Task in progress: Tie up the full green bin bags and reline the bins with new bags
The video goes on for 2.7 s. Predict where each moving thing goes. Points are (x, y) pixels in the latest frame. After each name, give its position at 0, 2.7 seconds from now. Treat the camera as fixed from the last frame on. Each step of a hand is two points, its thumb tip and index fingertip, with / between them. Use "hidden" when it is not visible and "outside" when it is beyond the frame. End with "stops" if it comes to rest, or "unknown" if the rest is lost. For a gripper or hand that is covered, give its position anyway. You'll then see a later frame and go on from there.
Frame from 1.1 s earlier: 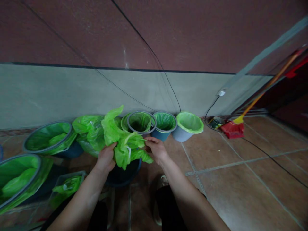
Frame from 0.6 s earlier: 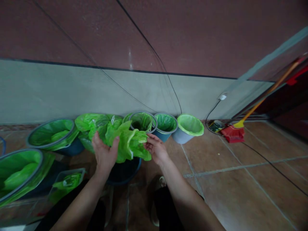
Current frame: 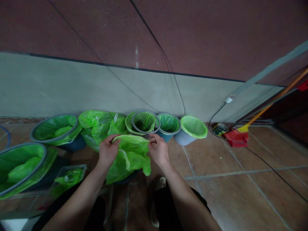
green plastic bin bag: (129, 156) (128, 170)
left hand: (121, 139)/(122, 136) (86, 165)/(88, 157)
right hand: (149, 144)/(147, 137) (172, 202)/(163, 196)

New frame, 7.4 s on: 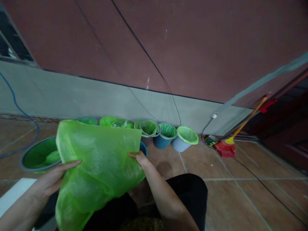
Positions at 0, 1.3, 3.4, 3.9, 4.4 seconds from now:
green plastic bin bag: (96, 167) (112, 168) (128, 151) (137, 155) (138, 151)
left hand: (85, 165)/(86, 160) (83, 148)/(86, 139) (124, 139)/(124, 139) (135, 156)/(132, 149) (123, 148)/(126, 144)
right hand: (128, 154)/(128, 151) (164, 161)/(160, 157) unknown

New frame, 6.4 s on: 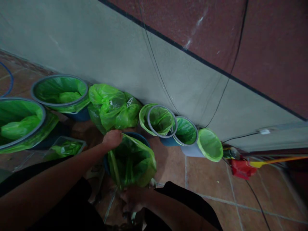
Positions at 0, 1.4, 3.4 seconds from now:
left hand: (122, 136)/(120, 138) (132, 141)/(135, 140) (130, 144)/(130, 144)
right hand: (122, 211)/(121, 204) (143, 144)/(142, 144) (145, 147)/(145, 149)

